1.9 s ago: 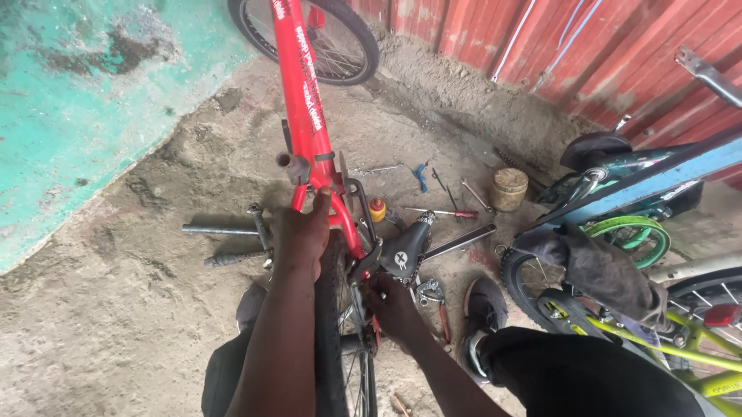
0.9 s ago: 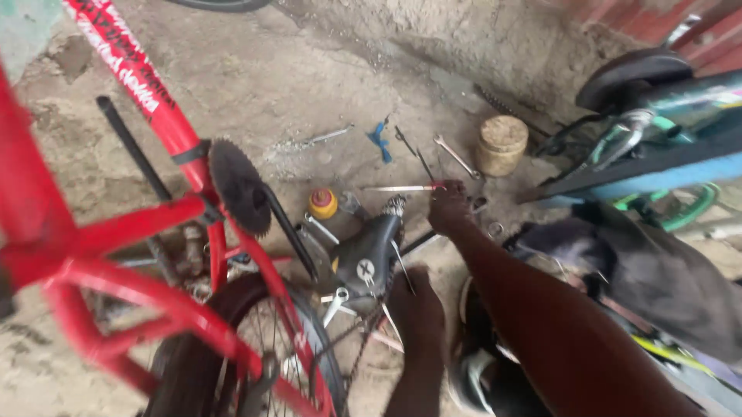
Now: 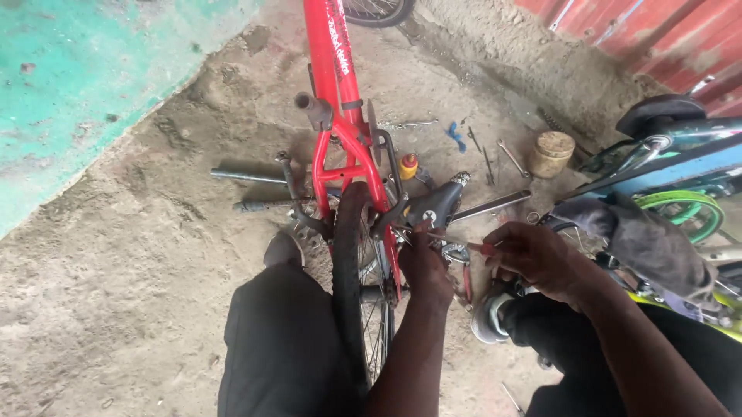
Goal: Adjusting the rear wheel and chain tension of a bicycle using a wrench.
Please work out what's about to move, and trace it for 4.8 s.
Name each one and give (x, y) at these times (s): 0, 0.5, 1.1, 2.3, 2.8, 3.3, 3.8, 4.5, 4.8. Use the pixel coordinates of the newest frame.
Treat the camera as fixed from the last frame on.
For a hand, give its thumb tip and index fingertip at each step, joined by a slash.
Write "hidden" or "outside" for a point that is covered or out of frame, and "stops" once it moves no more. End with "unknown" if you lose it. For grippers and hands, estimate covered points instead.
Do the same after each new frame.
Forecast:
red bicycle: (340, 125) (334, 115) (340, 116) (340, 117) (341, 115) (342, 115) (348, 102) (335, 112) (336, 110)
red-handled screwdriver: (466, 243) (462, 250) (460, 246) (455, 236) (457, 237) (457, 237) (472, 227) (476, 232) (459, 239)
small silver wrench: (400, 234) (386, 247) (379, 245) (374, 252) (373, 249) (373, 248) (385, 240) (381, 246) (379, 249)
left hand: (415, 227)/(428, 221) (393, 230)/(397, 216) (386, 233)/(389, 216) (384, 234)/(384, 228) (386, 231)/(388, 227) (387, 224)/(385, 221) (402, 221)/(403, 219) (401, 233)/(409, 226) (393, 235)/(395, 223)
right hand: (495, 256)/(484, 244) (499, 265)/(491, 252) (489, 260)/(481, 244) (494, 236)/(486, 225) (495, 239)/(492, 236) (497, 231)/(493, 235) (511, 219)/(509, 220) (533, 213)/(528, 214) (511, 227)/(507, 226)

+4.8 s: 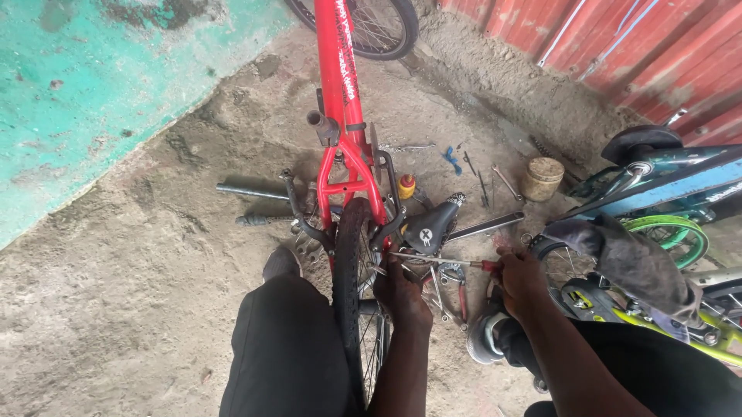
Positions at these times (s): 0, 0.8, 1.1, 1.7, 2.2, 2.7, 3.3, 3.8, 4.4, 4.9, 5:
red bicycle: (343, 139) (347, 139) (345, 140) (344, 142) (344, 141) (344, 143) (341, 146) (336, 140) (334, 144) (325, 135) (327, 141)
red-handled screwdriver: (454, 261) (451, 260) (449, 261) (448, 263) (451, 263) (453, 265) (442, 258) (420, 216) (389, 211) (392, 209) (393, 218)
left hand: (392, 255)/(394, 244) (391, 250)/(393, 240) (389, 253)/(391, 244) (389, 250)/(386, 245) (388, 249)/(384, 246) (394, 251)/(393, 247) (403, 244)/(400, 245) (393, 273)/(373, 256) (390, 278)/(377, 263) (388, 274)/(379, 262) (393, 272)/(379, 258)
right hand: (503, 251)/(499, 250) (493, 255)/(491, 256) (477, 264)/(484, 261) (482, 269)/(482, 267) (485, 269)/(485, 267) (480, 271)/(479, 267) (437, 268)/(432, 271) (399, 229)/(392, 218) (381, 220)/(376, 226) (380, 217)/(368, 211) (375, 225)/(368, 211)

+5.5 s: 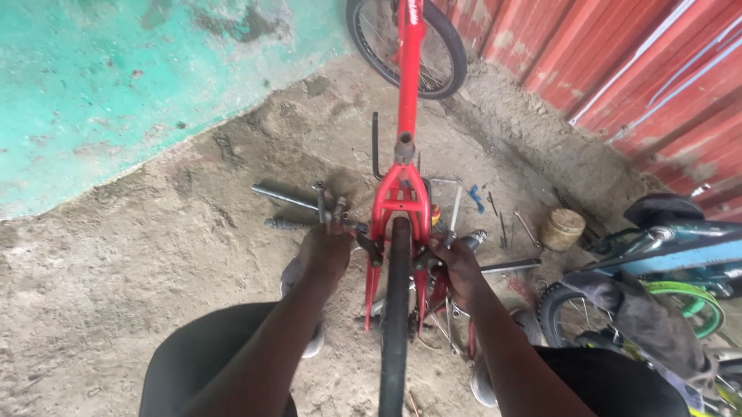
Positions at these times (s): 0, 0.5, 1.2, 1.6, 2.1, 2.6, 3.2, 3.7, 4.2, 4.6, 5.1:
red-handled screwdriver: (449, 241) (476, 227) (464, 215) (472, 226) (461, 218) (473, 226) stops
small silver wrench: (329, 220) (355, 215) (382, 208) (340, 209) (387, 213) (349, 213) (346, 211) (352, 221) (352, 251) (358, 240) (355, 247)
left hand: (347, 230)/(342, 234) (365, 226)/(363, 224) (374, 224)/(375, 223) (365, 222)/(363, 214) (383, 225)/(378, 224) (362, 230)/(357, 231) (370, 231)/(364, 223) (375, 223)/(371, 230) (355, 212)/(368, 222) (386, 223)/(385, 222) (373, 223)/(377, 222)
right hand: (429, 240)/(430, 239) (443, 237)/(446, 238) (442, 237)/(446, 231) (450, 233)/(452, 234) (437, 232)/(442, 235) (452, 233)/(454, 238) (457, 234)/(459, 238) (450, 234)/(453, 238) (450, 235)/(453, 240) (447, 235)/(453, 237) (452, 235)/(450, 225)

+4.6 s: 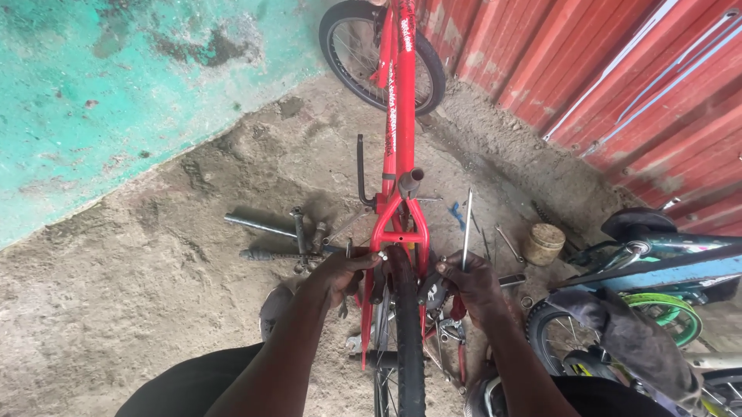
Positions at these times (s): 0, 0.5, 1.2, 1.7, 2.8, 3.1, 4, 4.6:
red-handled screwdriver: (465, 255) (465, 255) (431, 261) (428, 265) (464, 225) (435, 220) (432, 217) (429, 218)
small silver wrench: (347, 278) (344, 287) (340, 284) hidden (327, 265) (342, 269) (343, 263) (321, 269)
left hand: (376, 259)/(374, 256) (363, 260)/(366, 258) (366, 255)/(365, 264) (364, 261)/(368, 269) (353, 266)/(352, 246) (360, 264)/(357, 252) (349, 266)/(350, 256) (349, 260)/(352, 271)
right hand: (439, 268)/(445, 271) (443, 267)/(440, 256) (437, 257)/(413, 264) (437, 261)/(419, 277) (444, 237)/(441, 234) (429, 228)/(425, 227) (421, 227)/(423, 224) (419, 228)/(421, 231)

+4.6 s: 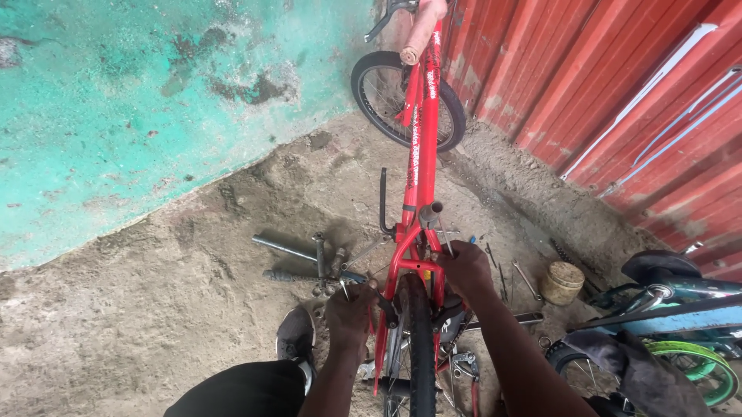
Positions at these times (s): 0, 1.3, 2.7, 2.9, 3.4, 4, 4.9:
red-handled screwdriver: (450, 250) (451, 249) (456, 199) (446, 207) (434, 207) (436, 209) (441, 200)
small silver wrench: (345, 292) (398, 225) (382, 246) (344, 242) (340, 255) (335, 269) (365, 285)
left hand: (372, 285)/(374, 296) (405, 230)/(403, 234) (390, 248)/(378, 261) (353, 241)/(352, 245) (366, 286)/(377, 295) (352, 265)/(348, 249) (377, 330)/(378, 327)
right hand: (440, 260)/(442, 263) (441, 261)/(443, 259) (451, 212)/(431, 208) (428, 219)/(424, 205) (412, 224)/(412, 211) (415, 224)/(415, 213) (421, 217)/(423, 211)

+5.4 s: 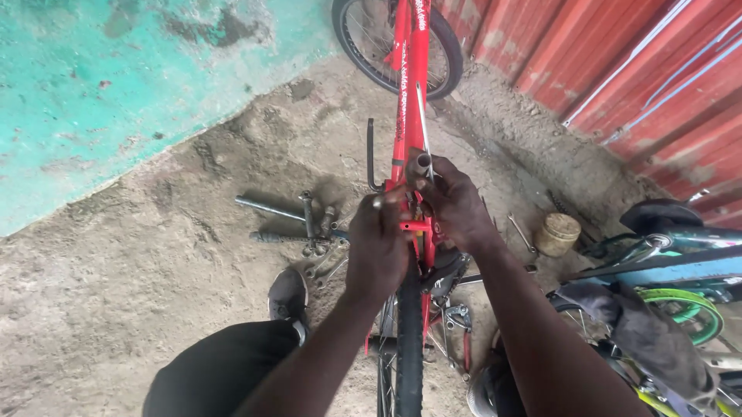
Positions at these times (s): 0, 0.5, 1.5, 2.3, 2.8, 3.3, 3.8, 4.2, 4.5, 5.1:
red bicycle: (412, 176) (408, 182) (420, 183) (397, 176) (395, 176) (382, 177) (392, 174) (396, 175) stops
red-handled screwdriver: (428, 151) (439, 189) (528, 254) (538, 243) (493, 234) (474, 243) (473, 247) (479, 245) (492, 252) (547, 260)
left hand: (386, 199)/(405, 204) (402, 177)/(397, 164) (423, 170)/(419, 156) (417, 169)/(385, 172) (409, 177)/(395, 182) (389, 201)/(380, 177) (403, 203)/(396, 183) (406, 201)/(399, 178) (410, 203)/(399, 190) (411, 198)/(399, 194)
right hand: (419, 182)/(416, 165) (420, 205)/(419, 198) (518, 253)/(499, 253) (530, 241)/(511, 244) (485, 230)/(467, 237) (459, 240)/(443, 251) (459, 242)/(443, 252) (465, 239)/(446, 249) (477, 243)/(460, 250) (539, 251)/(515, 257)

